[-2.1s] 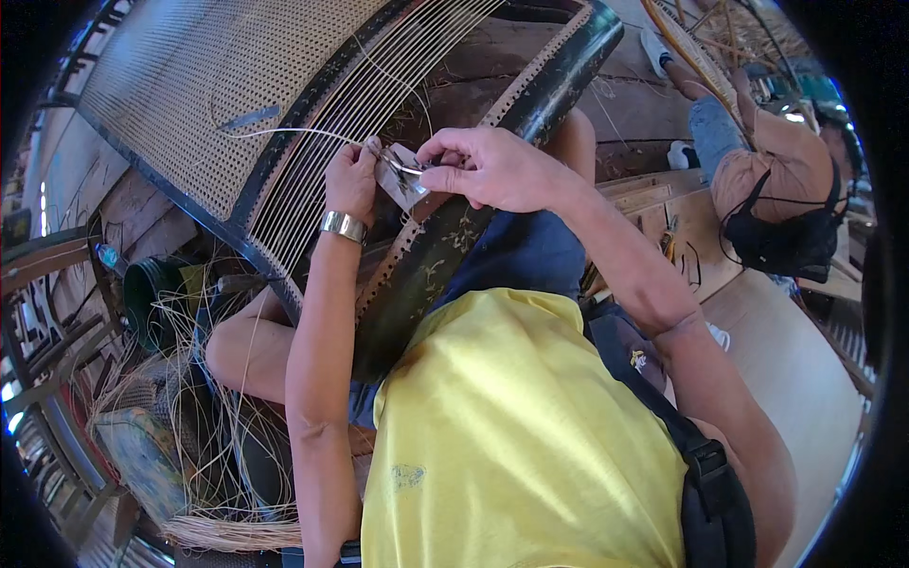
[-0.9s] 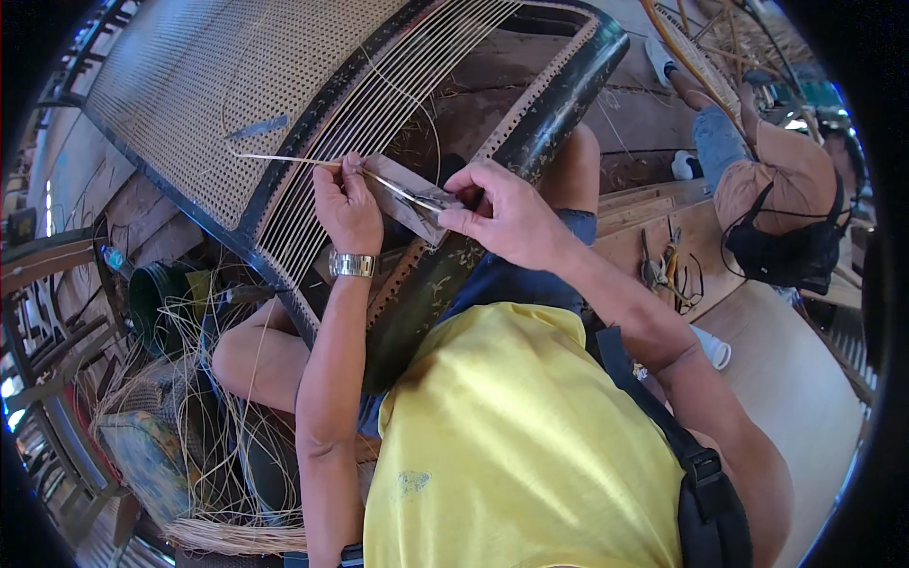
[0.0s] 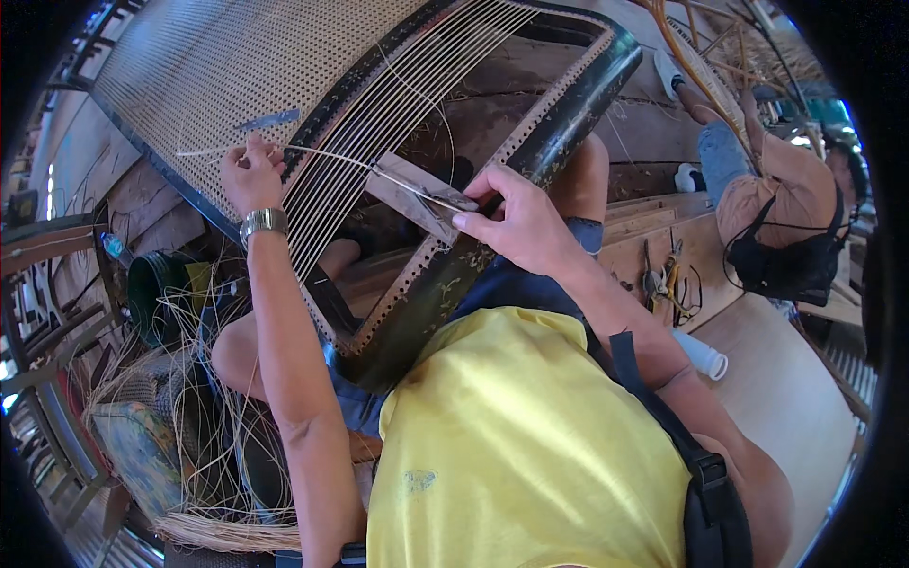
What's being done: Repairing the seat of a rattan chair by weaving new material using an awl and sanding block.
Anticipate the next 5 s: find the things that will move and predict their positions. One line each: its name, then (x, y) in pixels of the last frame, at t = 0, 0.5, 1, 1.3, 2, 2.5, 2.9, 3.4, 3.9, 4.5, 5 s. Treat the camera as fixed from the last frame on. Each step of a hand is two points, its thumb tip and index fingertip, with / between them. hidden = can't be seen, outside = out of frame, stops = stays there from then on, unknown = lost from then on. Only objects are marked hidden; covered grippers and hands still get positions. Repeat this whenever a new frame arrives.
wooden block with metal blades: (419, 197) (421, 199) (424, 196) (420, 197) (426, 196) (424, 195) (425, 197) (418, 204) (401, 204) (427, 199) (428, 200)
long thin rattan strip: (372, 169) (376, 170) (392, 177) (382, 171) (383, 171) (383, 170) (388, 171) (419, 204) (431, 229) (387, 171) (386, 170)
metal hammer: hidden hidden (622, 289) (622, 289) (622, 289) (622, 289) (622, 289) (622, 289) (622, 307) (612, 133) (414, 138)
left hand: (254, 131)/(259, 147) (395, 180)/(403, 187) (398, 182)/(399, 186) (404, 183)/(403, 186) (417, 184)/(411, 178) (414, 179)/(411, 179) (413, 182)/(411, 182) (400, 186)/(390, 185) (391, 185)/(384, 187) (414, 182)/(407, 180) (413, 187)/(412, 178)
right hand: (463, 217)/(474, 205) (462, 217)/(470, 199) (490, 222)/(501, 223) (463, 216)/(477, 220) (478, 225)/(488, 229) (480, 223)/(488, 229) (487, 236)/(493, 239) (654, 242)/(654, 245) (629, 309)/(636, 310) (638, 179)/(633, 168) (505, 161)/(476, 137)

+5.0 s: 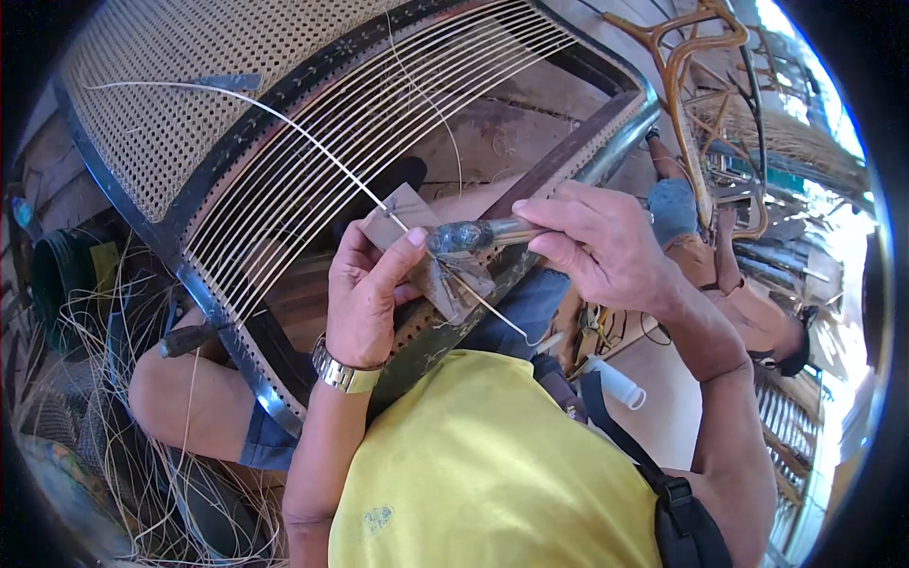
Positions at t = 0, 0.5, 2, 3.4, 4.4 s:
wooden block with metal blades: (429, 256) (428, 255) (371, 233) (408, 248) (418, 242)
long thin rattan strip: (378, 202) (379, 203) (397, 260) (430, 261) (465, 266)
metal hammer: (500, 233) (507, 229) (540, 343) hidden (563, 359)
left hand: (416, 237)/(407, 217) (413, 235)/(401, 219) (365, 219)/(354, 207) (393, 222)/(385, 217) (408, 221)/(394, 209)
right hand: (542, 241)/(523, 207) (537, 246)/(526, 211) (558, 331)/(561, 335) (549, 338)/(549, 342) (577, 352)/(584, 346)

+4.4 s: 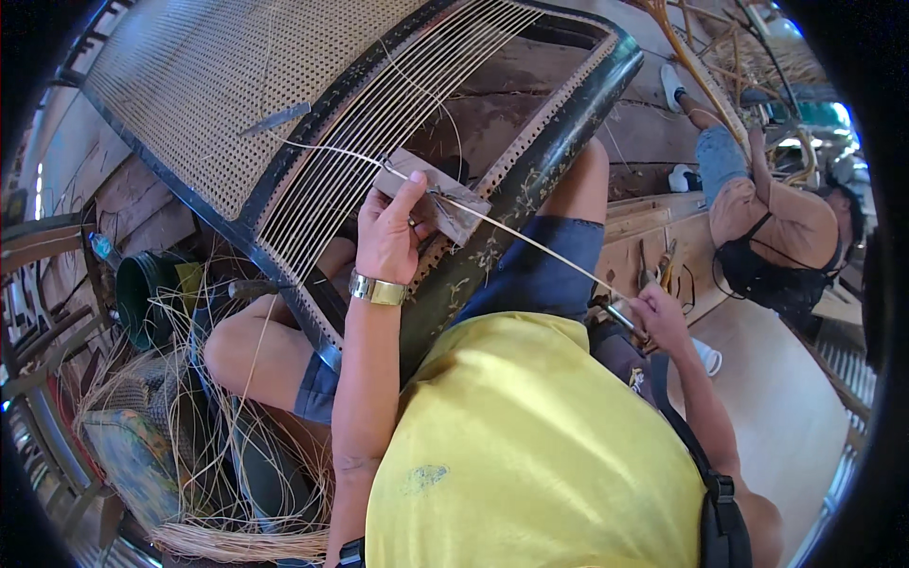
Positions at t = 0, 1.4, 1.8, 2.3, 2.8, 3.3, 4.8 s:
long thin rattan strip: (490, 220) (399, 171) (384, 166) (394, 172) (455, 209) (523, 236) (572, 221)
flat steel blade: (277, 119) (277, 119) (296, 141) (308, 68) (327, 16) stops
right hand: (631, 305)/(638, 299) (496, 108)/(492, 104) (325, 123)/(323, 109) (327, 79)/(341, 70) (512, 235)/(514, 233) (629, 242)/(637, 229) (680, 252)/(683, 253)

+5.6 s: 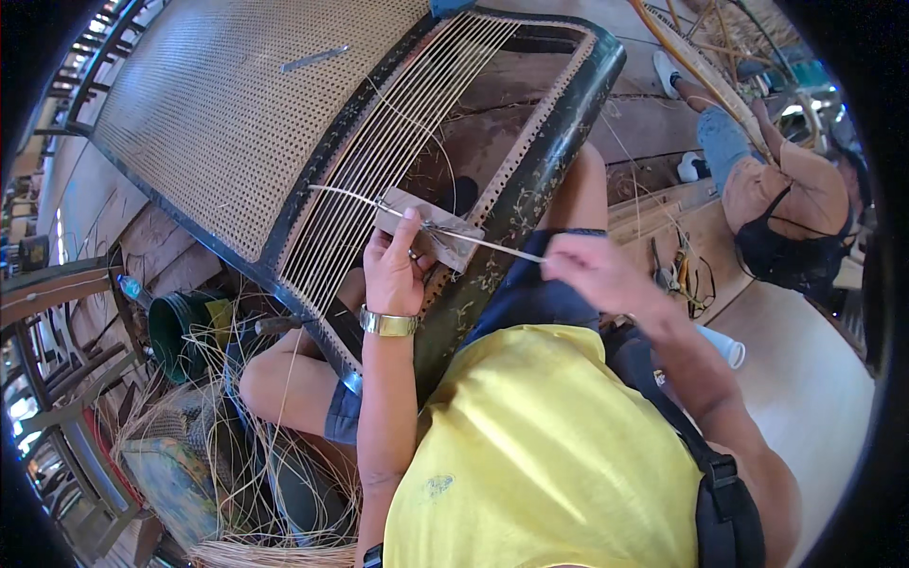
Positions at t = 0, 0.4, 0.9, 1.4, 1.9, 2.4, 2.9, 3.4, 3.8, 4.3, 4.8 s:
wooden block with metal blades: (430, 230) (429, 228) (391, 236) (574, 209) (690, 215) (752, 232) (812, 272) hidden hidden hidden hidden
long thin rattan strip: (504, 250) (680, 179) (603, 147) (594, 134) (666, 156) (683, 241) (571, 234) (481, 237) (498, 230) (467, 217) (523, 242)
left hand: (410, 213)/(406, 215) (402, 210)/(403, 211) (366, 211)/(394, 198) (559, 171)/(551, 163) (605, 287)/(599, 232) (662, 287)/(653, 256) (503, 118)/(514, 133) (357, 173)/(361, 148) (410, 222)/(416, 213) (70, 288)/(61, 267) (436, 260)/(433, 257)
right hand: (552, 269)/(554, 275) (693, 211)/(689, 223) (558, 181)/(557, 198) (597, 229)/(557, 201) (707, 214)/(690, 201) (766, 237)/(749, 226) (835, 277)/(827, 245) (679, 320)/(684, 322) (553, 261)/(538, 250) (624, 233)/(618, 230) (599, 245)/(595, 245)

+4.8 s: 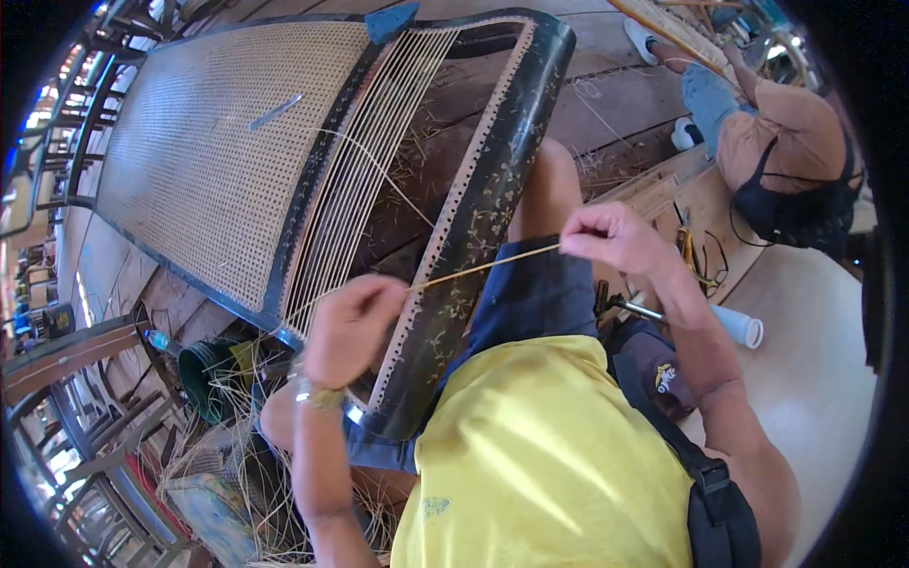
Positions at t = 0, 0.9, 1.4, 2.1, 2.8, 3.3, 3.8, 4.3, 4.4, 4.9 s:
long thin rattan strip: (483, 266) (423, 264) (472, 253) (394, 263) (417, 249) (476, 244) (495, 197) (483, 192) (479, 188) (483, 176)
left hand: (397, 299)/(398, 295) (128, 377)/(121, 375) (414, 275)/(399, 266) (224, 334)/(219, 354) (242, 341)/(245, 356) (303, 320)/(304, 321) (449, 259)/(455, 257) (426, 263)/(434, 261) (421, 264)/(429, 260) (414, 264)/(419, 265)
right hand: (568, 251)/(565, 251) (611, 205)/(618, 209) (539, 234)/(538, 230) (606, 190)/(611, 194) (646, 161)/(651, 164) (688, 126)/(699, 110) (659, 303)/(663, 300) (633, 299)/(641, 291) (637, 294)/(644, 286) (678, 280)/(679, 282)

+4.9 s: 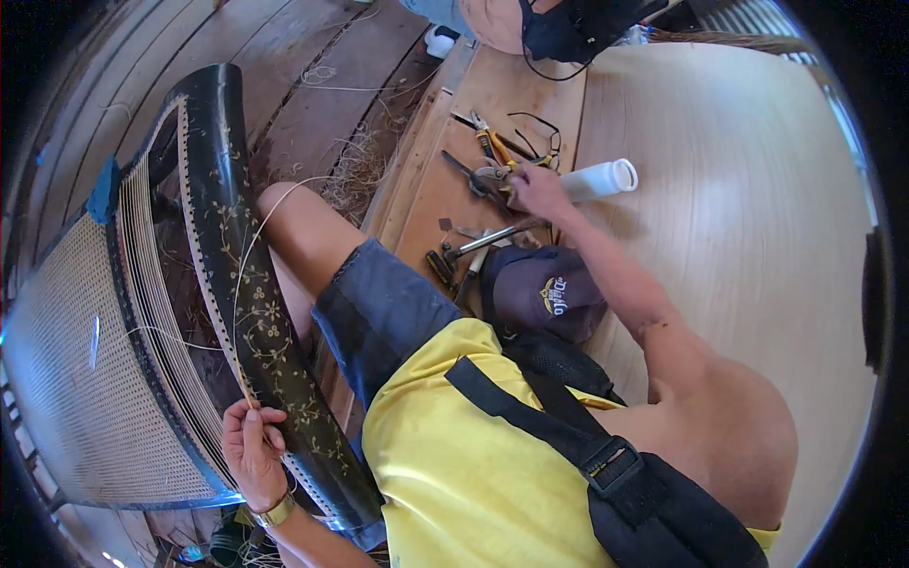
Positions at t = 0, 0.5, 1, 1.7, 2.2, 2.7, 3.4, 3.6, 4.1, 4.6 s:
long thin rattan strip: (237, 284) (236, 281) (231, 284) (228, 289) (249, 326) (299, 361) (223, 334) (233, 355) (241, 347) (305, 335)
metal hammer: (483, 241) (482, 235) (486, 219) (490, 228) stops
white-handled knife: (473, 271) (473, 271) (473, 271) (463, 277) (388, 296) (338, 330) (146, 283) (112, 272) (299, 381) (313, 213)
left hand: (248, 409)/(254, 403) (246, 409)/(251, 403) (239, 410)/(245, 403) (239, 410)/(245, 402) (274, 406)/(279, 398) (314, 423)/(322, 417) (254, 441)/(262, 433) (238, 439)/(243, 433) (260, 426)/(263, 417) (326, 429)/(334, 421)
right hand: (510, 183)/(514, 182) (524, 216)/(521, 202) (522, 229)/(520, 216) (467, 272)/(454, 267) (379, 285)/(375, 293) (293, 287)/(293, 291) (102, 146)/(111, 110) (107, 310)/(102, 269) (289, 397)/(280, 393) (277, 195)/(287, 213)

